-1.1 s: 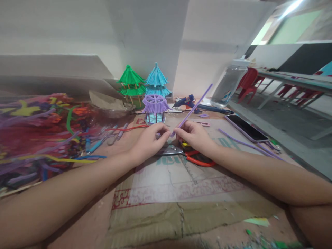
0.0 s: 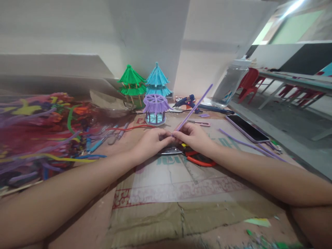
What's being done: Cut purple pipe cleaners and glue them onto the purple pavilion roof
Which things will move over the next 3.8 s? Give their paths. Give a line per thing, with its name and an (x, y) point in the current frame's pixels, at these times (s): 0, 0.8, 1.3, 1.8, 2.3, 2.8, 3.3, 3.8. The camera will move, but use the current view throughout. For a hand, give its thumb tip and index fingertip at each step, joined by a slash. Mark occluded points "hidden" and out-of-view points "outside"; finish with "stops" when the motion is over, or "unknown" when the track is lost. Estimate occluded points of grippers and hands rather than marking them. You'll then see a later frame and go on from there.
purple pipe cleaner: (193, 111) (189, 108) (179, 83) (172, 89) (181, 104) stops
red and yellow handled scissors: (186, 154) (186, 151) (184, 150) (202, 129) (200, 136) (200, 138) stops
left hand: (174, 138)/(174, 142) (172, 134)/(173, 141) (165, 118)/(166, 128) (163, 121)/(165, 130) (168, 134)/(170, 141) stops
right hand: (171, 133)/(174, 136) (181, 141)/(180, 140) (195, 150)/(178, 147) (201, 141)/(192, 129) (196, 145)/(193, 139) (195, 148)/(191, 140) stops

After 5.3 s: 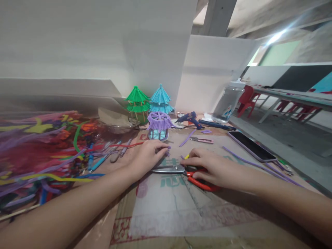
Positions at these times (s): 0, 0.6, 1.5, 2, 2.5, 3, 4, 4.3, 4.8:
purple pipe cleaner: (187, 138) (178, 143) (180, 129) (178, 128) (181, 128) stops
left hand: (168, 150)/(170, 150) (171, 149)/(171, 150) (175, 150)/(174, 153) (175, 151)/(175, 153) (175, 154)/(175, 156) (176, 154)/(176, 156) (176, 156)/(174, 159) (177, 155)/(174, 158) (177, 153)/(175, 159)
right hand: (192, 174)/(181, 165) (184, 144)/(182, 144) (174, 144)/(179, 147) (172, 148)/(176, 149) stops

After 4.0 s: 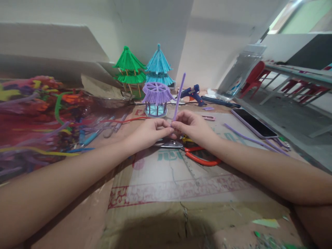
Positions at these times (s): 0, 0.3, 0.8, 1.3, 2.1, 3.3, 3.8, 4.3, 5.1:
purple pipe cleaner: (179, 99) (181, 99) (181, 100) (182, 100) (179, 97) (175, 100) (167, 98) (171, 97) (179, 98)
red and yellow handled scissors: (185, 147) (185, 147) (185, 147) (185, 147) (185, 147) (184, 146) (202, 151) (222, 122) (210, 132)
left hand: (174, 130)/(173, 133) (175, 129)/(173, 133) (176, 127)/(174, 134) (176, 130)/(174, 133) (174, 128)/(173, 134) (173, 127)/(169, 131) (171, 121)/(164, 125) (171, 123)/(166, 127) (173, 129)/(172, 132)
right hand: (170, 124)/(174, 123) (170, 123)/(176, 123) (170, 122)/(176, 122) (169, 124)/(176, 123) (170, 121)/(174, 124) (201, 149)/(180, 142) (211, 150)/(191, 144) (217, 131)/(210, 123) (205, 143)/(203, 137)

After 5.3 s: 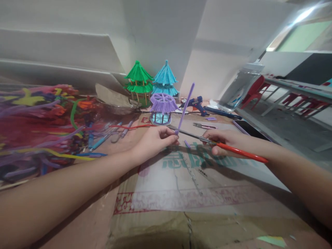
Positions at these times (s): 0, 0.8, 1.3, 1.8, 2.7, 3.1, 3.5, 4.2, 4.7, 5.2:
purple pipe cleaner: (185, 109) (182, 110) (189, 124) (189, 124) (194, 129) (196, 134) (200, 125) (187, 124) (188, 123) (179, 116)
red and yellow handled scissors: (213, 143) (213, 144) (206, 150) (200, 156) stops
left hand: (178, 137)/(176, 141) (178, 137)/(176, 142) (173, 130)/(171, 133) (167, 127)/(169, 130) (169, 131)/(173, 121) (169, 129)/(172, 119) (178, 132)/(178, 133) (179, 137)/(181, 135) (178, 136)/(180, 138) (175, 131)/(174, 131)

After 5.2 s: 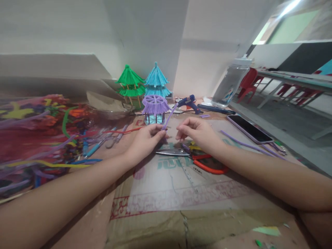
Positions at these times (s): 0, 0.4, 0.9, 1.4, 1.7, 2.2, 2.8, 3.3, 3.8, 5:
purple pipe cleaner: (170, 116) (168, 116) (182, 125) stops
left hand: (168, 131)/(167, 132) (169, 132)/(168, 132) (173, 140)/(175, 145) (173, 140)/(173, 149) (174, 141)/(174, 150) (173, 141)/(173, 150) (174, 142)/(174, 147) (175, 143)/(173, 147) (175, 144)/(174, 146) (176, 149)/(174, 146)
right hand: (175, 128)/(180, 132) (183, 147)/(183, 160) (171, 136)/(174, 136) (171, 133)/(176, 135) (171, 134)/(176, 135) (173, 132)/(177, 134) (173, 132)/(178, 134) (172, 133)/(178, 135) (169, 139)/(175, 140) (169, 137)/(176, 140)

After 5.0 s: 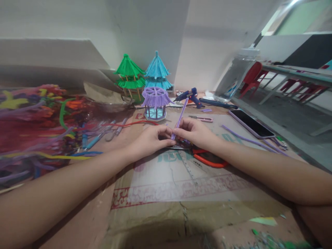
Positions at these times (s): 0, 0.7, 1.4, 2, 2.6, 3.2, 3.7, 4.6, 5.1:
purple pipe cleaner: (181, 118) (184, 115) (181, 118) (186, 115) (177, 112) (168, 106) (165, 104) (177, 110) (178, 110)
red and yellow handled scissors: (192, 150) (192, 150) (192, 150) (192, 150) (192, 150) (192, 148) (218, 124) (207, 134) (207, 135)
left hand: (176, 143)/(175, 140) (175, 135)/(176, 139) (174, 142)/(173, 140) (176, 140)/(177, 139) (173, 132)/(172, 140) (170, 126)/(169, 134) (168, 123)/(167, 130) (171, 132)/(173, 139) (172, 132)/(172, 140)
right hand: (170, 131)/(176, 134) (171, 130)/(178, 131) (171, 130)/(175, 133) (172, 129)/(178, 130) (179, 131)/(178, 131) (206, 150)/(183, 142) (219, 134)/(204, 124) (203, 146)/(202, 140) (203, 146)/(201, 141)

